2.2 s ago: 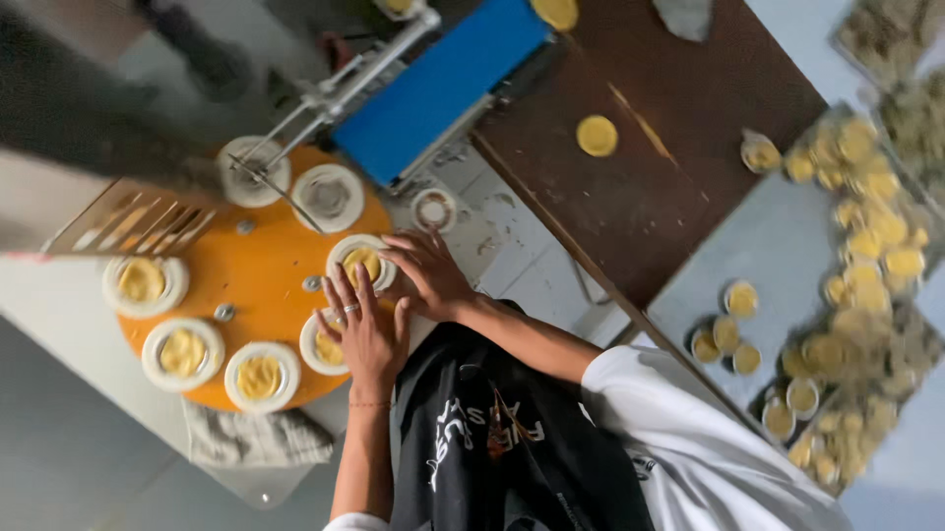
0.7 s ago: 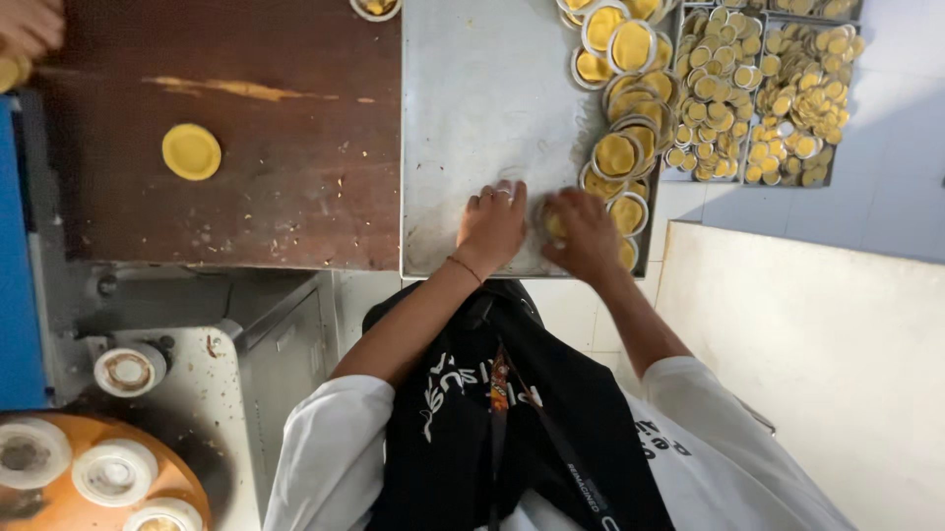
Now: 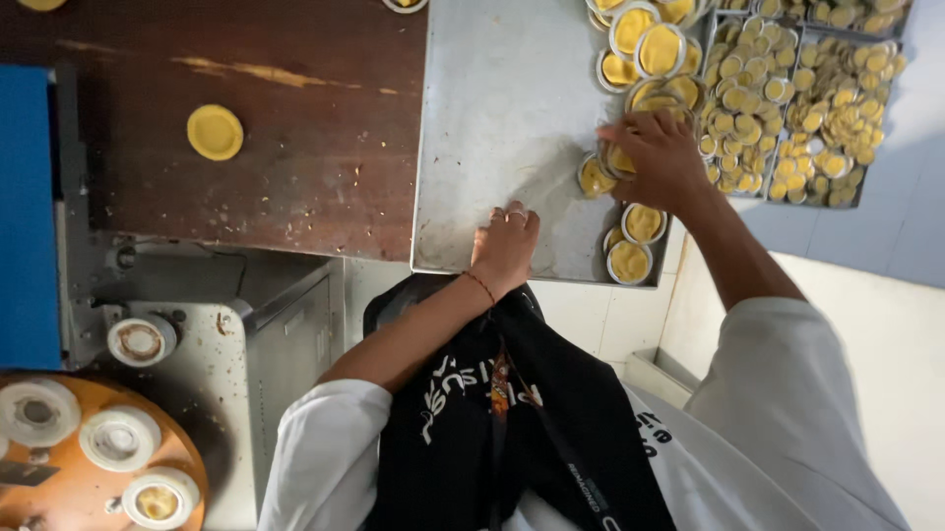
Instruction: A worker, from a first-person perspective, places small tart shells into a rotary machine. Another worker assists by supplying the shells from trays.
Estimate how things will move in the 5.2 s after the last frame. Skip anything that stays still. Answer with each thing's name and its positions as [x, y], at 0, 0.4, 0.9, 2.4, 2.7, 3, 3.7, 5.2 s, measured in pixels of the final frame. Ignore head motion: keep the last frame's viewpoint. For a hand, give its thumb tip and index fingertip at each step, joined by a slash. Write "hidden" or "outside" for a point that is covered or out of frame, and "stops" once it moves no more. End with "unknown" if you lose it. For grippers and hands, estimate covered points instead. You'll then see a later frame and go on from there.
stack of dough-filled tart tins: hidden [465, 221] [285, 361] [214, 368] hidden hidden hidden hidden
stack of dough-filled tart tins: [617, 156] [514, 122] [357, 270] [231, 314] [217, 287] [204, 260] [223, 360] hidden
left hand: [524, 268]/[528, 218] [482, 238]/[469, 198] [262, 376]/[259, 340] [235, 339]/[181, 336] [109, 363]/[64, 378] [112, 377]/[64, 397] [209, 404]/[170, 425] [110, 443]/[137, 353]
right hand: [625, 187]/[606, 131] [513, 150]/[517, 76] [374, 261]/[333, 254] [251, 348]/[209, 312] [184, 300]/[174, 294] [191, 264]/[183, 253] [176, 346]/[192, 352] [77, 305]/[65, 298]

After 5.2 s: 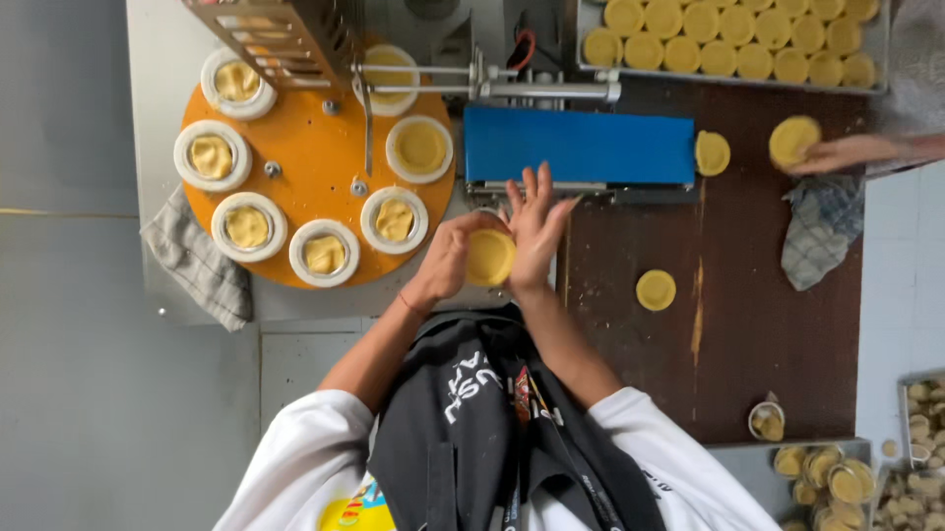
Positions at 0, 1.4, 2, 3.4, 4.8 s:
pressed yellow tart shell: [489, 257] [626, 255] stops
pressed yellow tart shell: hidden [665, 150] [565, 212] [465, 349] [624, 322]
left hand: [452, 232]/[511, 228] [531, 254]/[520, 235] [505, 243]/[502, 214] [451, 328]/[498, 344] [608, 497]/[609, 481]
right hand: [574, 204]/[548, 162] [618, 181]/[674, 142] [545, 241]/[621, 179] [550, 359]/[544, 316] [674, 512]/[728, 528]

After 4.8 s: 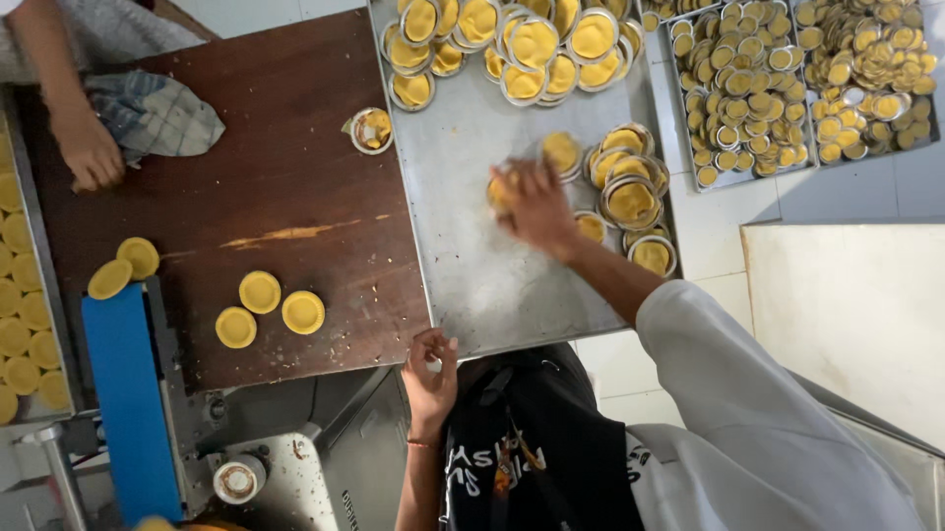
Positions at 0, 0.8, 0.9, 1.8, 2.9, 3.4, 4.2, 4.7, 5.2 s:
stack of dough-filled tart tins: [505, 192] [499, 213] [498, 212] [452, 249] outside outside outside hidden hidden
dough-filled tart tin: hidden [524, 261] [524, 261] [357, 439] outside outside stops
left hand: [451, 341]/[441, 334] [531, 300]/[497, 267] [543, 291]/[498, 253] [386, 426]/[334, 438] outside outside outside outside outside
right hand: [495, 215]/[487, 167] [490, 234]/[469, 199] [490, 228]/[474, 191] [445, 247]/[428, 219] outside outside outside outside outside

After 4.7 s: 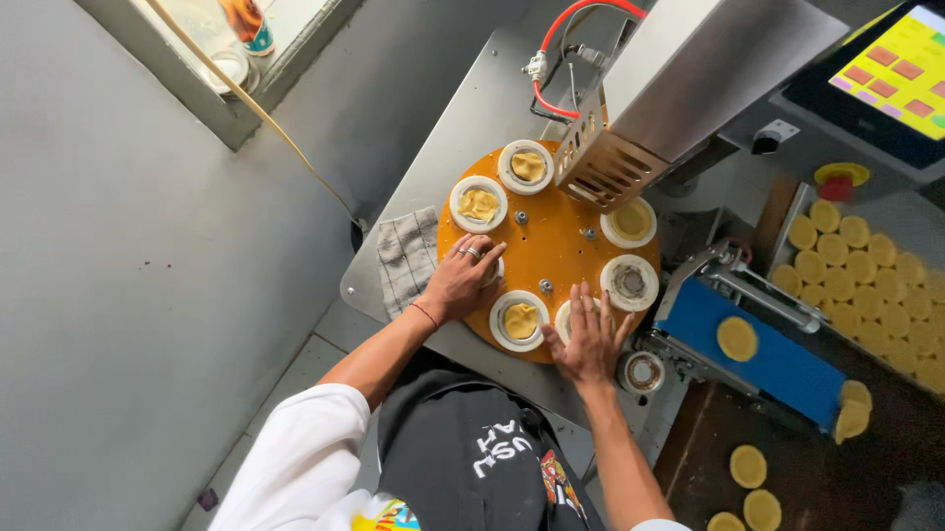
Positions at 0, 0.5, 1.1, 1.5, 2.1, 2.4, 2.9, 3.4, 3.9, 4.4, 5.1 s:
pressed yellow tart shell: [762, 510] [762, 510] [762, 510] [762, 510] [762, 510] [762, 510] [762, 510] [762, 510] [762, 510] [763, 509] outside
pressed yellow tart shell: hidden hidden [643, 282] [643, 282] [620, 347] [591, 369] [636, 451] [683, 524] [695, 491] [725, 496] [725, 496]
left hand: [503, 280]/[507, 246] [475, 265]/[464, 261] [599, 368]/[612, 325] [534, 316]/[509, 276] [575, 324]/[585, 297] [577, 358]/[598, 347] [630, 442]/[653, 437] [689, 512]/[704, 506] [725, 509]/[732, 495] [693, 517]/[682, 495] outside/[849, 530]
right hand: [541, 325]/[573, 287] [551, 356]/[569, 348] [694, 374]/[720, 374] [704, 352]/[758, 345] [587, 374]/[656, 335] [612, 397]/[660, 361] [667, 494]/[674, 455] outside/[713, 516] [695, 492]/[707, 496] [745, 518]/[805, 506] outside

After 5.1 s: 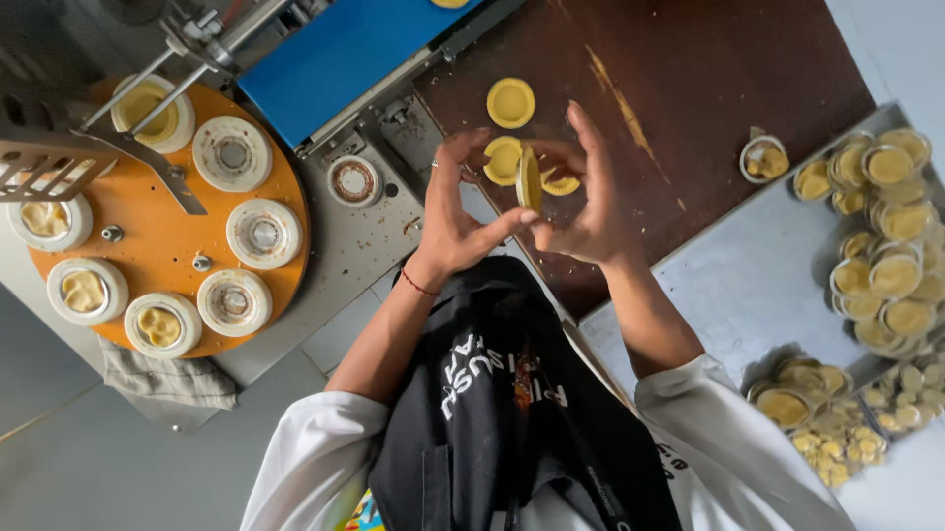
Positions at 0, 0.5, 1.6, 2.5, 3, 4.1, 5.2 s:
pressed yellow tart shell: [527, 178] [497, 205] [586, 96] stops
pressed yellow tart shell: hidden [215, 159] [372, 47] [406, 224] [417, 235] [506, 222] [636, 134]
left hand: [536, 219]/[479, 129] [449, 170]/[440, 154] [380, 253]/[365, 242] [298, 233]/[301, 150] [288, 236]/[321, 174] [438, 171]/[448, 143] [372, 195]/[361, 188]
right hand: [519, 228]/[577, 109] [482, 246]/[527, 152] [385, 73]/outside [511, 183]/[444, 140] [516, 194]/[419, 160] [556, 174]/[499, 189] [438, 69]/outside

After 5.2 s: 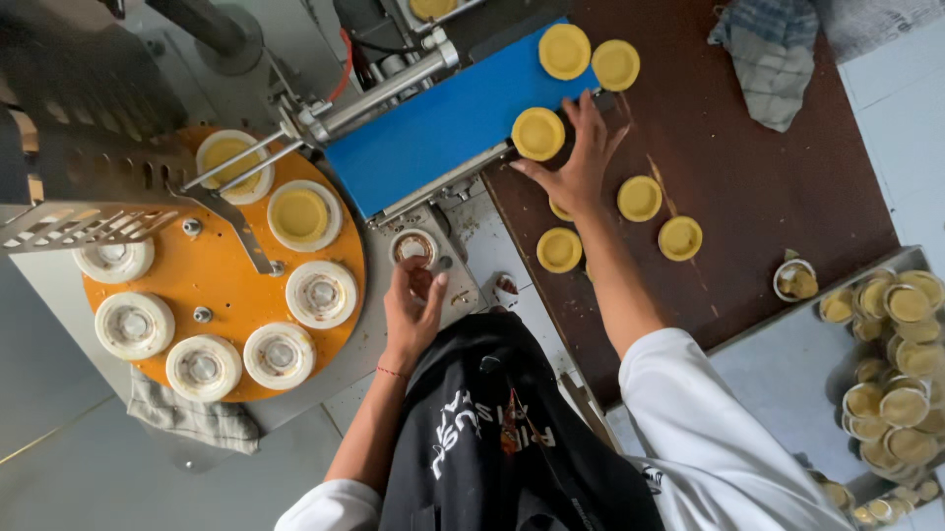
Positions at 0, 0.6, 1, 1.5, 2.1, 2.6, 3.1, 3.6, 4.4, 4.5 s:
pressed yellow tart shell: [537, 134] [499, 257] [544, 267] [586, 291] [575, 309] [589, 370] [600, 338] [584, 327] [653, 316] [664, 314]
left hand: [441, 277]/[428, 265] [465, 267]/[500, 203] [456, 232]/[479, 174] [531, 307]/[582, 233] [489, 270]/[532, 222] [577, 363]/[624, 348] [580, 388]/[613, 294] [522, 278]/[605, 294] [591, 327]/[574, 300] [590, 339]/[559, 333]
right hand: [517, 164]/[586, 97] [511, 288]/[569, 191] [620, 255]/[587, 212] [674, 283]/[630, 215] [681, 303]/[594, 241] [712, 320]/[660, 240] [688, 332]/[610, 262] [690, 275]/[635, 220] [657, 309]/[666, 290] [669, 309]/[686, 290]

